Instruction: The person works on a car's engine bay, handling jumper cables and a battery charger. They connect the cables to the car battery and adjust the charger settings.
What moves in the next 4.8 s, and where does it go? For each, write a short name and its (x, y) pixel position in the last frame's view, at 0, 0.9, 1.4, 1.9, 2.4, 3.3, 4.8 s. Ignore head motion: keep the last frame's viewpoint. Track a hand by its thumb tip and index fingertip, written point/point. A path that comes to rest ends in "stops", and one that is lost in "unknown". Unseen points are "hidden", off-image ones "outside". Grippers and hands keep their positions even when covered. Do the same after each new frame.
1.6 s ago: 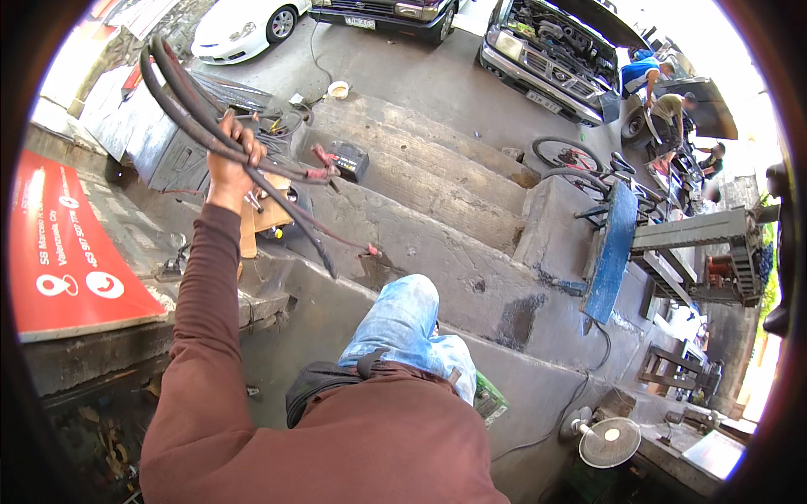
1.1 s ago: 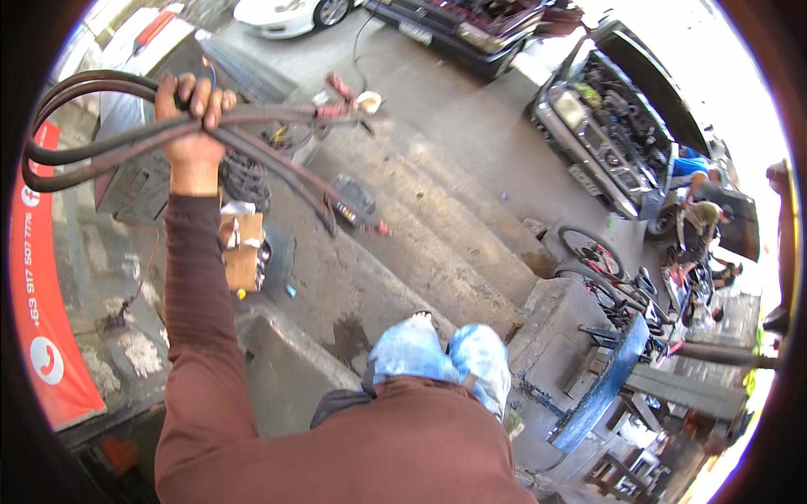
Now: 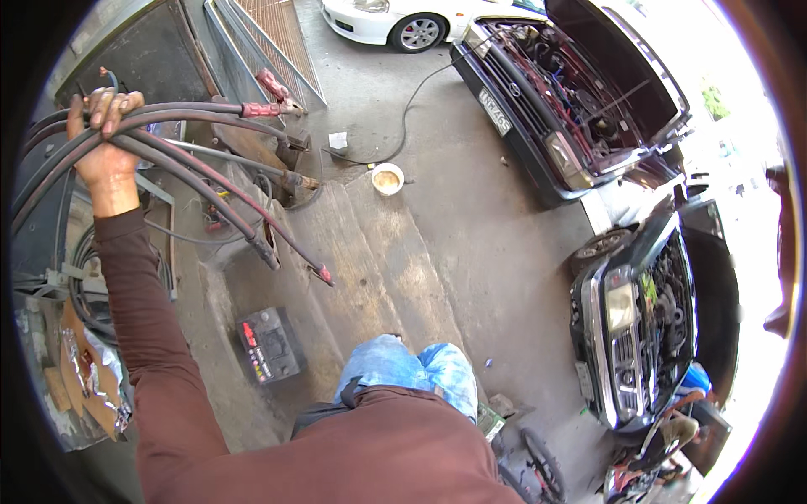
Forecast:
jumper cable with red clamps: (126, 130) (291, 43) (305, 67) (329, 63) (368, 44) (400, 21) (441, 36)
jumper cable with black clamps: (120, 139) (323, 31) (339, 43) (375, 39) (398, 32) (373, 47) (408, 117)
green car battery: (489, 421) (494, 226) (473, 149) (444, 114) (439, 113) stops
left hand: (79, 92)/(84, 116) (273, 16)/(276, 25) (288, 43)/(293, 42) (315, 44)/(320, 49) (354, 34)/(361, 40) (390, 8)/(397, 16) (386, 69)/(383, 67)
right hand: (502, 431)/(492, 431) (509, 250)/(504, 251) (482, 168)/(482, 169) (450, 127)/(449, 128) (446, 130)/(447, 135) (427, 59)/(413, 64) (539, 19)/(541, 22)

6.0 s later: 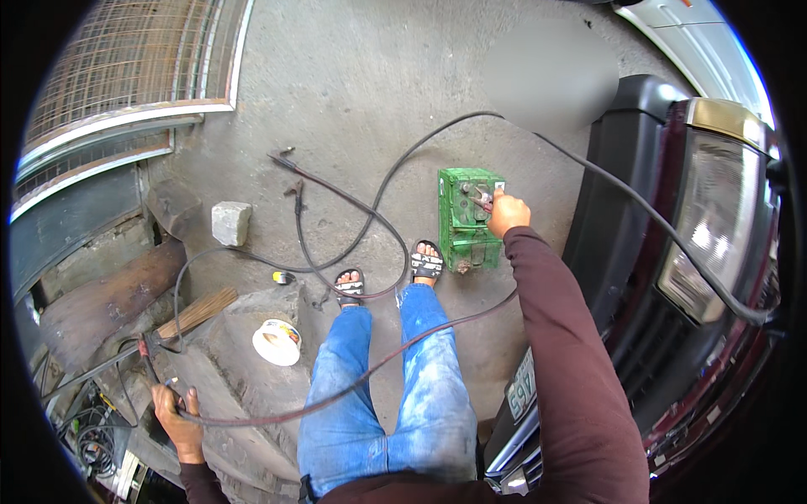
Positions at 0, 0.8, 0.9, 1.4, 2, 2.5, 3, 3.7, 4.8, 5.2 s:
jumper cable with red clamps: (347, 388) (380, 380) (379, 384) (396, 382) (414, 386) (533, 424) hidden (696, 380) (699, 363) (705, 388)
left hand: (190, 388)/(175, 403) (246, 393)/(227, 411) (246, 392)/(226, 411) (264, 387)/(248, 405) (366, 394)/(360, 399) (472, 447)/(473, 438) outside/(591, 503) (479, 340)/(467, 323) unknown
right hand: (494, 216)/(499, 201) (471, 213)/(483, 199) (469, 214)/(483, 199) (462, 203)/(479, 196) (442, 214)/(450, 202) (575, 437)/(587, 403) unknown

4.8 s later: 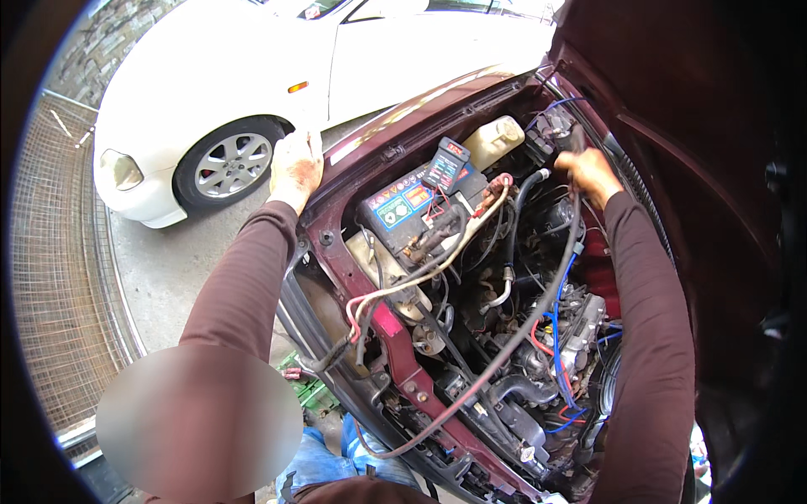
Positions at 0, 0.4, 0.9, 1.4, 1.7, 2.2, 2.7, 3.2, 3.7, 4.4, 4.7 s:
jumper cable with red clamps: (504, 355) (529, 367) (525, 353) (515, 339) (521, 352) (497, 376) (494, 362) (480, 365) (481, 368) (473, 356) (479, 360)
left hand: (311, 148)/(307, 137) (321, 149)/(316, 148) (309, 150)/(307, 150) (301, 147)/(298, 148) (314, 150)/(312, 148) (311, 141)/(305, 139) (308, 139)/(301, 135) (287, 143)/(290, 123) (191, 346)/(191, 336) (188, 455)/(187, 456) (216, 463)/(214, 462)
right hand: (557, 163)/(566, 170) (545, 203)/(550, 194) (535, 209)/(536, 208) (526, 206)/(522, 205) (533, 209)/(531, 207) (523, 204)/(522, 197) (518, 204)/(511, 197) (515, 199)/(505, 186) (515, 195)/(509, 186) (515, 199)/(500, 185) (522, 202)/(510, 170)

